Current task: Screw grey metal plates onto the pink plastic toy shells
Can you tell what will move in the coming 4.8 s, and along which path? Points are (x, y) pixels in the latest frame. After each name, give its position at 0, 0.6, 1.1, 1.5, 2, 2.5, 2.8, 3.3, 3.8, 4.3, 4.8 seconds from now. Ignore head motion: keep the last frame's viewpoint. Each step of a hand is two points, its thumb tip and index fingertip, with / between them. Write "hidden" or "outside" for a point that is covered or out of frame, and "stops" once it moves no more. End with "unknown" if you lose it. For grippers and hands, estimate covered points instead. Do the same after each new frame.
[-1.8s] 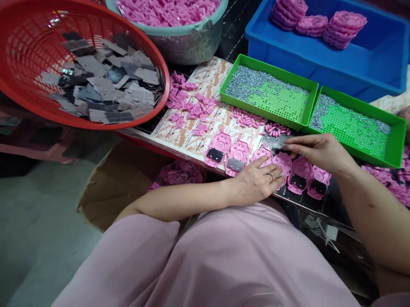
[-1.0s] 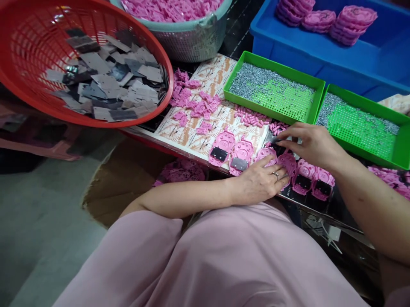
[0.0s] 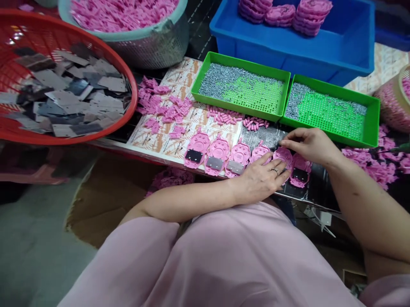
small pink plastic piece: hidden hidden hidden hidden hidden hidden hidden hidden (338, 165) (322, 169) (331, 170)
left hand: (285, 185)/(291, 172) (284, 183)/(288, 173) (282, 184)/(286, 174) (300, 186)/(309, 173) (297, 182)/(303, 176) (293, 184)/(302, 175) (295, 185)/(301, 177) (293, 185)/(300, 177) (292, 186)/(301, 177) (324, 200)/(322, 193) (283, 294)/(320, 238)
right hand: (277, 142)/(282, 145) (273, 141)/(277, 138) (261, 127)/(259, 131) (306, 140)/(305, 139) (292, 147)/(292, 149) (290, 148)/(298, 143) (364, 187)/(375, 188) (342, 168)/(348, 167) (336, 169)/(337, 165) (329, 179)/(329, 167) (336, 173)/(339, 160)

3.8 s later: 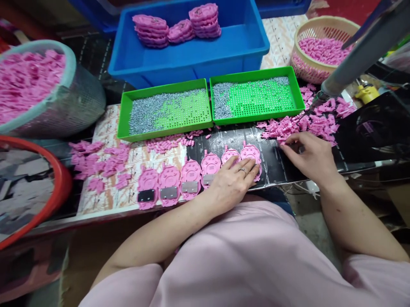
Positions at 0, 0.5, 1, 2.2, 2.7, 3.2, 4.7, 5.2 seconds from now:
small pink plastic piece: (283, 142) (273, 152) (277, 149) (249, 150) (249, 150) (248, 149) (252, 152) hidden
small pink plastic piece: hidden hidden hidden hidden hidden hidden (272, 150) (228, 154)
left hand: (254, 179)/(259, 168) (259, 190)/(265, 180) (247, 306)/(253, 236) (250, 178)/(257, 170) (251, 176)/(255, 169) (251, 177)/(256, 170) (236, 185)/(236, 171) (235, 184)/(237, 170)
right hand: (282, 146)/(284, 141) (282, 158)/(279, 146) (283, 150)/(279, 138) (254, 154)/(254, 148) (255, 153)/(255, 149) (254, 149)/(252, 148) (277, 158)/(273, 151) (235, 156)/(233, 154)

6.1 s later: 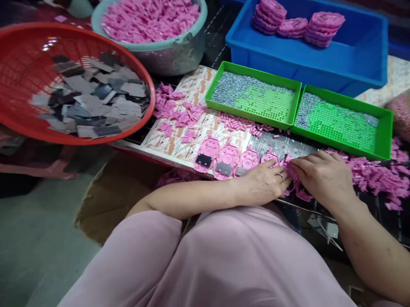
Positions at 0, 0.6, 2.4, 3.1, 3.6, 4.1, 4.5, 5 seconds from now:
small pink plastic piece: hidden hidden hidden (264, 144) (275, 157) (271, 156) stops
left hand: (287, 188)/(290, 179) (287, 188)/(290, 179) (190, 140)/(189, 134) (267, 145)/(277, 149) (261, 155)/(264, 150) (253, 156)/(264, 146) (263, 179)/(273, 179) (262, 178)/(273, 177)
right hand: (296, 164)/(294, 162) (300, 165)/(296, 164) (280, 154)/(281, 147) (269, 156)/(261, 148) (281, 164)/(278, 158) (278, 164)/(274, 159) stops

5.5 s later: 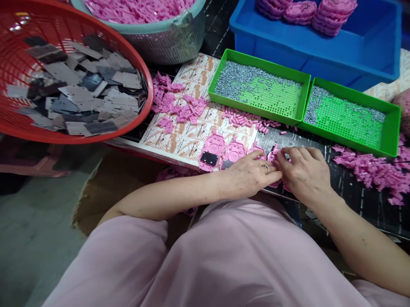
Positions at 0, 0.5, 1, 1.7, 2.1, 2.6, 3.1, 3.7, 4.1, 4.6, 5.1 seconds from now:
small pink plastic piece: hidden (275, 156) (270, 155) (256, 173) (258, 153) (255, 152) hidden hidden hidden hidden hidden
small pink plastic piece: hidden hidden hidden hidden hidden hidden hidden hidden (236, 132) (233, 143) (237, 144)
left hand: (269, 176)/(279, 175) (274, 156)/(279, 145) (272, 159)/(271, 153) (257, 174)/(264, 139) (247, 179)/(253, 171) (254, 181)/(258, 172) (205, 117)/(196, 107) (231, 104)/(229, 100) (239, 131)/(234, 126) (235, 143)/(237, 130) (238, 146)/(250, 144)
right hand: (280, 161)/(279, 155) (286, 167)/(281, 156) unknown

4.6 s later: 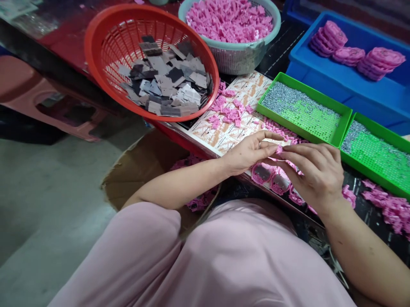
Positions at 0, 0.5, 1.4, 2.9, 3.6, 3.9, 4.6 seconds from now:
small pink plastic piece: (279, 150) (284, 151) (272, 157) (288, 165) hidden hidden hidden
small pink plastic piece: hidden hidden hidden hidden hidden (256, 122) (260, 139)
left hand: (285, 150)/(283, 140) (291, 153)/(296, 155) (264, 183)/(268, 171) (281, 191)/(285, 180) (236, 121)/(237, 122) (255, 120)/(254, 124) (249, 140)/(252, 137)
right hand: (284, 163)/(283, 154) (283, 166)/(284, 155) (280, 159)/(278, 155) (290, 172)/(291, 166) (292, 169)/(296, 167) (294, 161)/(295, 156) (264, 145)/(262, 141)

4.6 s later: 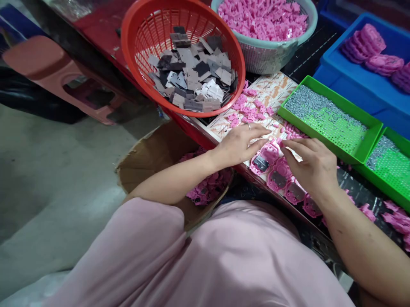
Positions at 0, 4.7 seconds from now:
left hand: (269, 143)/(271, 141) (277, 158)/(278, 146)

